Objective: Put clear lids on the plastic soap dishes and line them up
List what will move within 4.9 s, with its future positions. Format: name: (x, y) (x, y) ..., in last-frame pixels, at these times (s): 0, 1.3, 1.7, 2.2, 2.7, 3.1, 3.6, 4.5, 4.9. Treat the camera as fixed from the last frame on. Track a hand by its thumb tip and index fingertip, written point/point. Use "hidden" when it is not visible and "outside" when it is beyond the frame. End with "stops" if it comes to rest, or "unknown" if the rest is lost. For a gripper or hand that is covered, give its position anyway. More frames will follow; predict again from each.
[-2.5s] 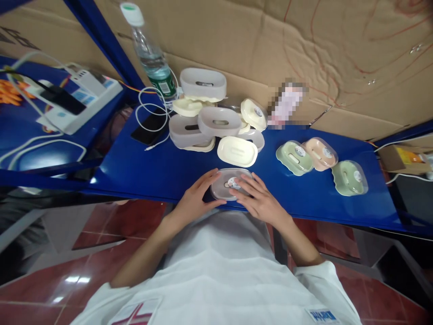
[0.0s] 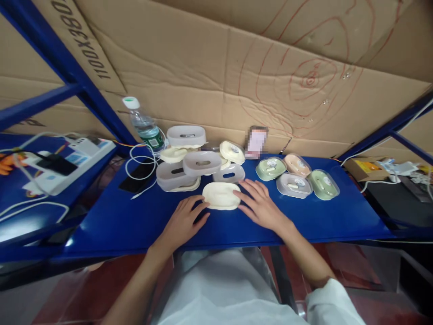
cream soap dish base: (222, 196) (219, 206) (217, 204) (216, 207) hidden hidden hidden hidden hidden
gray slotted soap tray: (202, 162) (202, 162) (202, 162) (212, 181) (222, 205) stops
left hand: (207, 213)/(210, 206) (202, 210)/(205, 203) (197, 178)/(197, 163) (203, 199)/(209, 188) (211, 220)/(220, 209) (208, 218)/(216, 208) (211, 220)/(217, 210) (188, 149)/(191, 137) (188, 148)/(188, 138)
right hand: (240, 204)/(234, 190) (230, 200)/(225, 197) (222, 221)/(216, 216) (225, 224)/(216, 221) (235, 221)/(226, 211) (235, 215)/(225, 211) (234, 217)/(223, 213) (210, 160)/(207, 148) (209, 152)/(204, 143)

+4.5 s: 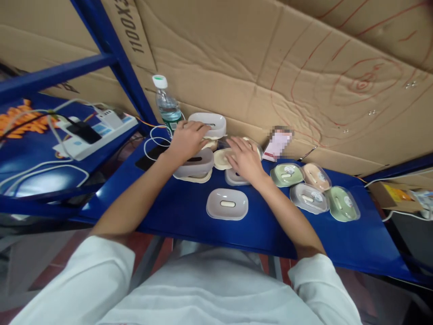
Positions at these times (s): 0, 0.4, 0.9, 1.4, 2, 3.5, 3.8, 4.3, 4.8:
gray slotted soap tray: (227, 204) (227, 204) (227, 204) (227, 204) (227, 204) (228, 212) stops
clear lid with sticker: hidden hidden hidden (218, 139) (272, 217) (227, 209) stops
left hand: (207, 139)/(212, 127) (207, 138)/(208, 128) (199, 135)/(203, 126) (200, 139)/(207, 126) (217, 222)/(225, 207) (215, 229)/(224, 201) stops
right hand: (228, 155)/(226, 142) (226, 146)/(223, 136) (225, 141)/(219, 139) (232, 135)/(224, 134) (279, 223)/(281, 217) (233, 228)/(230, 209) (232, 229)/(229, 211) (233, 228)/(230, 209) (234, 228)/(244, 199)

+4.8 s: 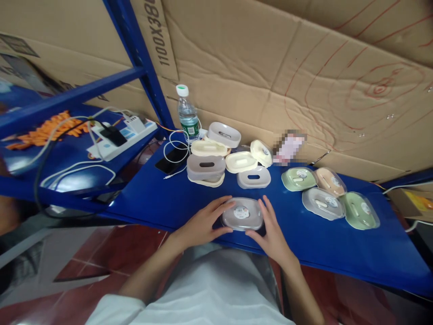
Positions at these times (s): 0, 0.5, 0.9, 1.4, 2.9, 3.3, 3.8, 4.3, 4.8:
gray slotted soap tray: (242, 216) (242, 215) (256, 224) (326, 231) stops
clear lid with sticker: (242, 213) (242, 211) (256, 221) (327, 228) stops
gray slotted soap tray: (254, 177) (254, 177) (254, 177) (254, 177) (237, 199) (237, 198) (260, 187) (264, 184) (264, 184)
gray slotted soap tray: hidden hidden hidden hidden hidden (236, 210) (237, 209) (235, 205) (243, 195)
gray slotted soap tray: (206, 168) (206, 168) (206, 168) (206, 168) (206, 168) (206, 168) (206, 168) (202, 173) (193, 178)
left hand: (231, 230)/(236, 204) (230, 228)/(236, 202) (230, 231)/(236, 203) (199, 185)/(202, 173) (222, 217)/(232, 207) (224, 216)/(230, 197) (222, 215)/(226, 209) (194, 183)/(196, 177) (182, 193)/(186, 187)
right hand: (248, 230)/(257, 201) (246, 230)/(255, 202) (257, 238)/(259, 213) (320, 244)/(335, 228) (239, 220)/(231, 209) (244, 215)/(237, 206) (262, 198)/(259, 192) (238, 225)/(234, 216) (246, 209)/(241, 201)

